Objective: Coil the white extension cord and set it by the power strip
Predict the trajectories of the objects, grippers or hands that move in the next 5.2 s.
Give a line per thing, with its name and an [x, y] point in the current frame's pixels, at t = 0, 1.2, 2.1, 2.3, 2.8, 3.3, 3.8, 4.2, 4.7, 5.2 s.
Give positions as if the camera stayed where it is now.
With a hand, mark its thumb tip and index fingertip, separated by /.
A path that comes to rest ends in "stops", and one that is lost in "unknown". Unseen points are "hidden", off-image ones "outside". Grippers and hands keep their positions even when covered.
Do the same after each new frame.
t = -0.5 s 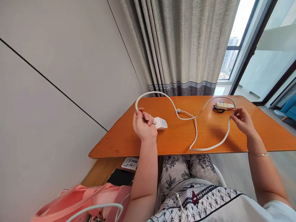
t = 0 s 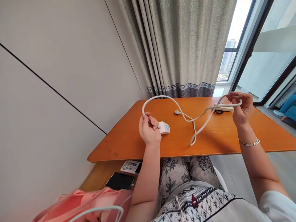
white extension cord with socket block: [186, 120] [173, 124] [186, 128] [186, 137] [177, 131] [178, 133] [189, 141] [189, 147] [180, 136] [180, 134]
left hand: [145, 112]/[149, 115] [155, 116]/[158, 119] [184, 131]/[188, 134] [173, 135]/[182, 139] [143, 120]/[149, 125] [174, 121]/[177, 121] [188, 134]/[189, 143] [169, 122]/[167, 135] [146, 117]/[152, 130] [167, 127]/[169, 137]
right hand: [233, 100]/[236, 100] [214, 123]/[211, 120] [185, 123]/[188, 113] [180, 128]/[180, 119] [204, 108]/[201, 105] [187, 146]/[181, 143] [192, 131]/[189, 124] [193, 126]/[187, 127] [195, 144]/[191, 137] [197, 141]/[190, 138]

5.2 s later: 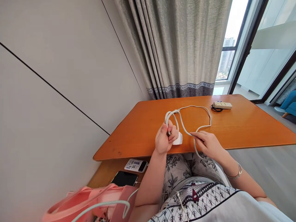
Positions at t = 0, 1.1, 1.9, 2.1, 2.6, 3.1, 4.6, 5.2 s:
white extension cord with socket block: [179, 131] [188, 133] [188, 142] [188, 142] [189, 141] [189, 141] [190, 142] [191, 143]
left hand: [165, 123]/[168, 133] [179, 127]/[179, 139] [184, 124]/[183, 134] [177, 120]/[177, 130] [179, 121]/[184, 128] [181, 120]/[184, 130] [184, 123]/[188, 132] [185, 126]/[186, 134]
right hand: [195, 137]/[189, 134] [192, 131]/[190, 118] [188, 126]/[183, 124] [190, 128]/[186, 122] [197, 121]/[191, 126] [195, 123]/[190, 127] [196, 123]/[190, 122] [197, 123]/[189, 123]

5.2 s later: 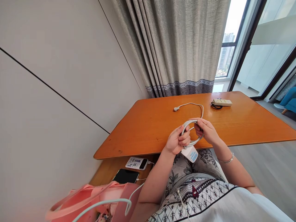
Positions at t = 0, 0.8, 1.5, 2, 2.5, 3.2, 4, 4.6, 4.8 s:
white extension cord with socket block: [191, 141] [186, 137] [174, 127] [176, 125] [176, 123] [166, 122] [189, 130] [189, 141] [188, 141]
left hand: [185, 124]/[185, 132] [168, 119]/[169, 128] [147, 117]/[153, 127] [161, 121]/[167, 130] [169, 127]/[174, 131] [147, 118]/[156, 125] [183, 136]/[186, 140] [177, 125]/[179, 133] [173, 120]/[175, 131]
right hand: [197, 121]/[188, 121] [194, 125]/[185, 126] [198, 127]/[192, 122] [190, 138]/[190, 140] [188, 147]/[183, 141] [183, 161]/[176, 154] [187, 130]/[182, 113] [194, 121]/[189, 123] [195, 120]/[187, 124]

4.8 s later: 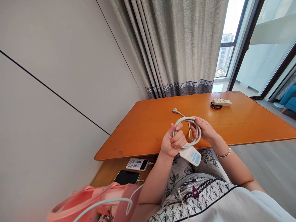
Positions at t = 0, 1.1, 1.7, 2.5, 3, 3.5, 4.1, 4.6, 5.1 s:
white extension cord with socket block: [188, 141] [171, 125] [170, 122] [192, 140] [188, 143] [182, 140] [178, 136] [177, 131] [180, 132]
left hand: [172, 120]/[175, 131] [152, 122]/[159, 129] [173, 132]/[173, 133] [188, 136]/[194, 143] [171, 131]/[173, 142] [159, 120]/[163, 130] [153, 121]/[160, 129] [161, 124]/[168, 133] [165, 132]/[173, 139]
right hand: [195, 119]/[186, 123] [191, 132]/[184, 127] [184, 150]/[176, 141] [187, 150]/[191, 137] [200, 122]/[197, 121] [188, 133]/[183, 133] [188, 136]/[185, 129] [190, 135]/[185, 125] [188, 136]/[183, 137]

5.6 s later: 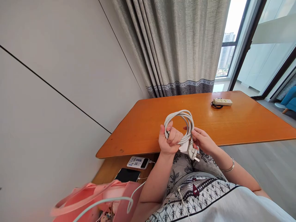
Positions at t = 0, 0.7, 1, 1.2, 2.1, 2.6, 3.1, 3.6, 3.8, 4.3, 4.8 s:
white extension cord with socket block: [182, 133] [186, 132] [185, 131] [185, 132] [190, 130] [191, 134] [196, 138] [193, 141] [191, 140] [190, 138] [193, 140]
left hand: [161, 121]/[168, 131] [169, 115]/[175, 121] [166, 115]/[174, 120] [166, 115]/[176, 120] [186, 129]/[184, 122] [179, 128]/[186, 124] [183, 132]/[190, 130] [181, 129]/[191, 130] [175, 124]/[189, 126] [183, 125]/[192, 124] [192, 130]/[190, 129]
right hand: [190, 131]/[185, 133] [190, 126]/[190, 128] unknown

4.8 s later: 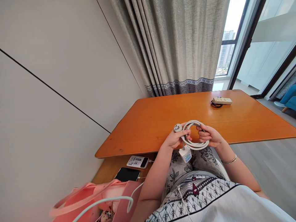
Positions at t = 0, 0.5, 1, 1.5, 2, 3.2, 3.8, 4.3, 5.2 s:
white extension cord with socket block: [192, 139] [192, 138] [191, 137] [176, 127] [189, 129] [192, 135] [214, 118] [231, 116] [232, 117]
left hand: [191, 129]/[190, 128] [190, 122]/[184, 126] [187, 120]/[181, 126] [167, 114]/[164, 117] [184, 125]/[183, 125] [188, 128]/[188, 127] [189, 129]/[186, 124] [191, 132]/[189, 129] [192, 134]/[191, 132]
right hand: [199, 125]/[200, 131] [201, 124]/[196, 127] [207, 124]/[194, 127] [188, 154]/[185, 141] [196, 127]/[195, 111] [196, 130]/[196, 127] [219, 115]/[221, 115] [235, 113]/[240, 113] [237, 116]/[246, 116]

